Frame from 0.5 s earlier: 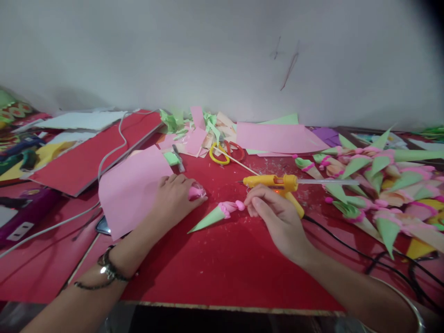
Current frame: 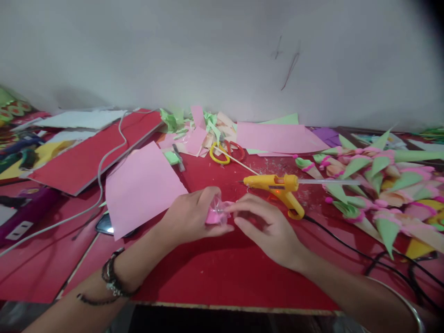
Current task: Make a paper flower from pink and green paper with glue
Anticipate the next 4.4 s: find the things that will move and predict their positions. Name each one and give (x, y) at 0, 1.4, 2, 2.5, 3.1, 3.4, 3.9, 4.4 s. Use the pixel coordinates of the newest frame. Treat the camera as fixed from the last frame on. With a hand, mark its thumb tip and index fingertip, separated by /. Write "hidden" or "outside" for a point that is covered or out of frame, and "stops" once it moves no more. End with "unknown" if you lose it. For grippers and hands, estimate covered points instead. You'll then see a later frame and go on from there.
small plastic bag of pink clay: (216, 214) (224, 223) (172, 190) (182, 189) stops
small piece of pink clay: hidden hidden (231, 212) (226, 218) (240, 200) (239, 202) (238, 205) (237, 209)
left hand: (233, 226)/(219, 198) (237, 232)/(236, 195) (220, 201)/(218, 186) (237, 222)/(229, 231) (212, 190)/(222, 182) (207, 195)/(223, 192) (219, 198)/(224, 184) (225, 217)/(222, 207)
right hand: (236, 218)/(225, 214) (232, 220)/(231, 229) (233, 218)/(231, 215) (235, 224)/(228, 224) (239, 203)/(238, 199) (244, 201)/(249, 209) (240, 205)/(235, 214) (236, 213)/(237, 212)

